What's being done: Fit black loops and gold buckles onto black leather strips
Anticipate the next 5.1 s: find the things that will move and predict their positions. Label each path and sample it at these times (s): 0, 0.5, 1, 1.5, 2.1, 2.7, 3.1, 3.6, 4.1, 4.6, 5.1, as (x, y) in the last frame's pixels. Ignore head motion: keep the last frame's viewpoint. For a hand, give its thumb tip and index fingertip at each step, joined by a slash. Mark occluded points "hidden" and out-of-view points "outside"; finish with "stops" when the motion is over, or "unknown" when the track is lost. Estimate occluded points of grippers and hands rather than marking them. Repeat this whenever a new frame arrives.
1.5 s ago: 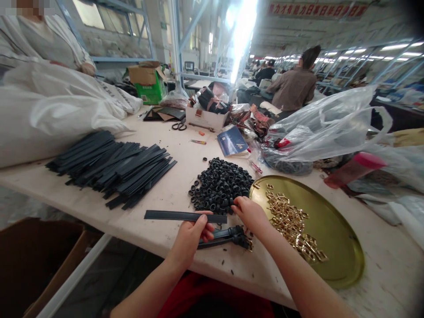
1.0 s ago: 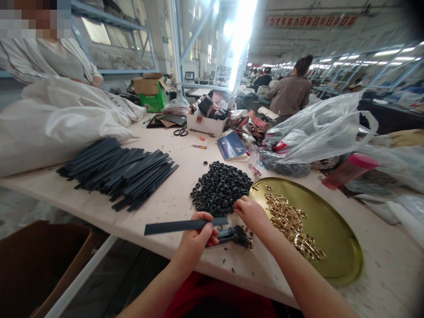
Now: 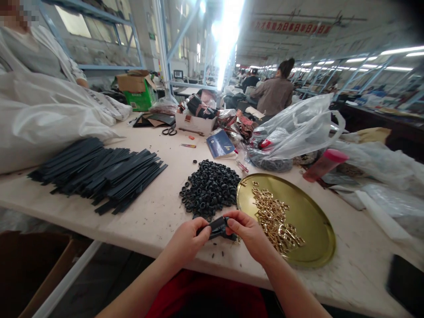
black leather strip: (212, 229) (217, 234) (226, 230) (223, 231) (216, 233) (215, 236) (216, 236) (216, 231) (210, 223) (209, 223) (212, 226)
gold buckle: hidden hidden hidden (235, 226) (220, 230) (218, 233) (218, 235) (211, 230) hidden hidden hidden
black loop: hidden hidden hidden hidden hidden hidden hidden hidden (223, 205) (221, 215) (220, 220)
left hand: (211, 230)/(210, 241) (222, 240)/(224, 229) (229, 236)/(230, 244) (221, 233)/(222, 243) (223, 237)/(221, 246) (219, 239)/(219, 251) (221, 240)/(219, 251) (219, 237)/(213, 234) (208, 224)/(208, 230) (208, 223)/(210, 226) (212, 227)/(213, 232)
right hand: (228, 221)/(225, 218) (221, 237)/(221, 224) (261, 210)/(262, 214) (238, 220)/(236, 228) (226, 232)/(226, 236) (225, 237)/(225, 238) (225, 237)/(226, 238) (224, 226)/(222, 231) (226, 209)/(223, 210) (221, 217)/(222, 221) (225, 219)/(225, 219)

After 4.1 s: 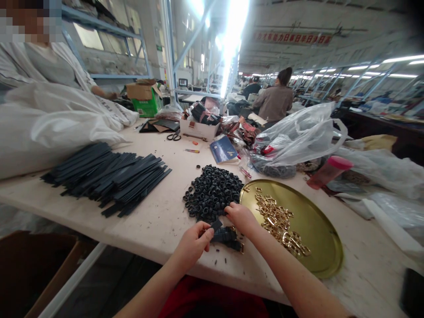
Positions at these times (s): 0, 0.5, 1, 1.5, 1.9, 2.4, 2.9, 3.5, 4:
black leather strip: (213, 228) (212, 228) (216, 231) (213, 227) (216, 232) (216, 235) (217, 236) (218, 237) (222, 243)
black loop: (226, 211) (224, 221) (224, 226) (224, 222) (222, 228) (222, 232) (224, 233) (223, 234) (228, 244)
left hand: (212, 230)/(211, 235) (212, 228)/(214, 232) (215, 233)/(216, 238) (213, 230)/(215, 235) (214, 235)/(217, 239) (216, 238)/(219, 244) (217, 238)/(219, 243) (219, 240)/(221, 237) (218, 244)/(215, 237)
right hand: (230, 215)/(227, 216) (225, 222)/(226, 227) (228, 225)/(228, 225) (229, 219)/(229, 220) (226, 224)/(222, 223) (226, 228)/(223, 227) (226, 232)/(227, 228) (226, 232)/(224, 235) (232, 237)/(224, 241)

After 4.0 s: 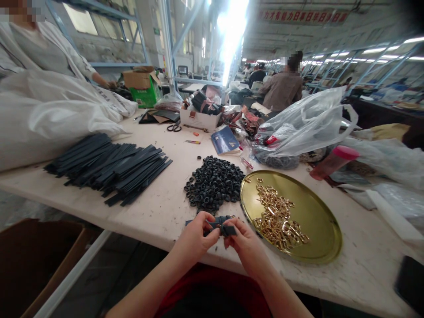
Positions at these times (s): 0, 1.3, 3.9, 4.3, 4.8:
black leather strip: (221, 230) (224, 247) hidden hidden hidden
black leather strip: hidden hidden hidden (186, 228) (189, 244)
gold buckle: (221, 229) (238, 244) hidden hidden hidden
left hand: (217, 230)/(214, 224) (223, 252)/(225, 251) (141, 163)/(143, 161) (191, 219)/(196, 221) (194, 237)/(204, 225)
right hand: (231, 224)/(224, 228) (229, 241)/(226, 243) (220, 231)/(221, 216) (218, 209)/(216, 206) (230, 212)/(226, 213)

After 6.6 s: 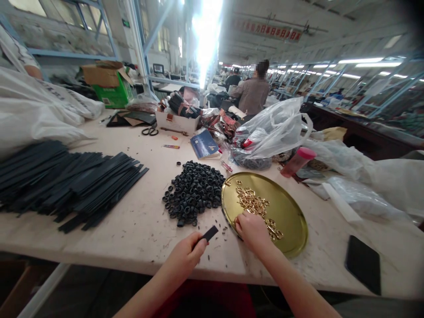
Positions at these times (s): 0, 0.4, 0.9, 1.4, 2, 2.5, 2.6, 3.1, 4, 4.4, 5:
black leather strip: (207, 236) (206, 223) (199, 234) (206, 238) (203, 242) (201, 246) (201, 245) (200, 248) (206, 243) (211, 246) (203, 238)
gold buckle: hidden (217, 224) (212, 229) (211, 232) (210, 235) (208, 240) (205, 237) (208, 241) (200, 250) (202, 250) hidden
left hand: (207, 241)/(205, 250) (210, 228)/(211, 233) (199, 237)/(202, 244) (202, 242)/(207, 247) (207, 248)/(212, 245) (201, 251)/(206, 257) (204, 251)/(209, 252) (204, 250)/(204, 257) (204, 251)/(203, 260) (206, 255)/(200, 268) (202, 243)/(202, 248)
right hand: (238, 222)/(239, 226) (217, 225)/(215, 230) (214, 225)/(214, 222) (215, 224)/(212, 223) (212, 232)/(205, 229) (211, 232)/(206, 224) (209, 233)/(203, 227) (211, 240)/(205, 234) (210, 238)/(208, 245) (205, 251)/(208, 251) (224, 210)/(223, 212)

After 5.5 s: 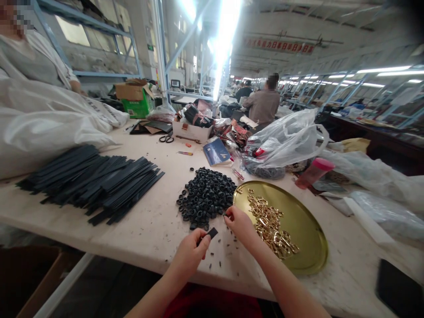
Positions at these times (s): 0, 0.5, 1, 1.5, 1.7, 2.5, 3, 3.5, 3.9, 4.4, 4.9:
black leather strip: (209, 235) (213, 236) (216, 246) (215, 250) (216, 246) (213, 251) (212, 251) (211, 255) (208, 258) (211, 253) (215, 253)
gold buckle: hidden hidden hidden hidden hidden (209, 245) (201, 251) (207, 253) (215, 254) (221, 240) (221, 249)
black loop: (225, 215) (219, 232) (219, 244) (218, 250) (219, 247) (216, 249) (217, 248) (216, 258) (214, 265) (216, 246) (225, 246)
left hand: (210, 235)/(209, 244) (213, 237)/(214, 244) (215, 248)/(215, 258) (215, 252)/(215, 262) (217, 248)/(217, 260) (212, 254)/(215, 246) (209, 256)/(209, 247) (212, 257)/(209, 240) (212, 261)/(207, 256) (209, 265)/(212, 259) (209, 257)/(211, 259)
right hand: (226, 218)/(226, 217) (223, 230)/(224, 234) (223, 239)/(225, 245) (218, 244)/(220, 247) (219, 241)/(219, 243) (218, 243)/(217, 249) (227, 239)/(219, 247) (216, 254)/(206, 254) (215, 266)/(208, 260) (214, 253)/(219, 247) (226, 248)/(215, 243)

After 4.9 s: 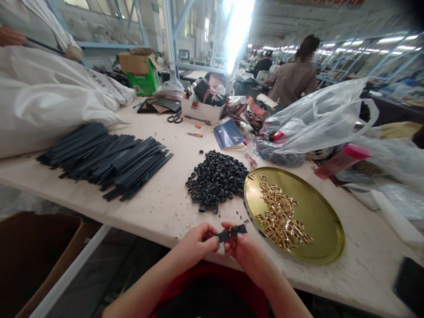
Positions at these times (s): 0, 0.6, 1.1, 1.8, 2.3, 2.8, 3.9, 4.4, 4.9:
black leather strip: (223, 236) (222, 247) (220, 250) (221, 255) (222, 246) (218, 247) (206, 233) stops
gold buckle: (230, 233) (234, 238) (234, 248) hidden hidden hidden hidden (227, 233) (227, 233)
black loop: (235, 231) (225, 244) (223, 249) (224, 251) (227, 244) hidden hidden (222, 233) (222, 233)
black loop: hidden hidden hidden hidden hidden hidden hidden (235, 195) (233, 207)
left hand: (218, 240)/(219, 241) (223, 248)/(225, 251) (221, 257)/(225, 247) (218, 256)/(217, 265) (219, 247)/(213, 256) (213, 247)/(216, 253) (134, 156)/(131, 156) (195, 219)/(193, 220) (205, 227)/(200, 225)
right hand: (236, 233)/(224, 227) (228, 239)/(228, 238) (226, 251)/(226, 250) (227, 245)/(222, 246) (231, 238)/(228, 242) (217, 248)/(215, 240) (221, 236)/(218, 222) (234, 199)/(232, 197) (231, 207)/(235, 213)

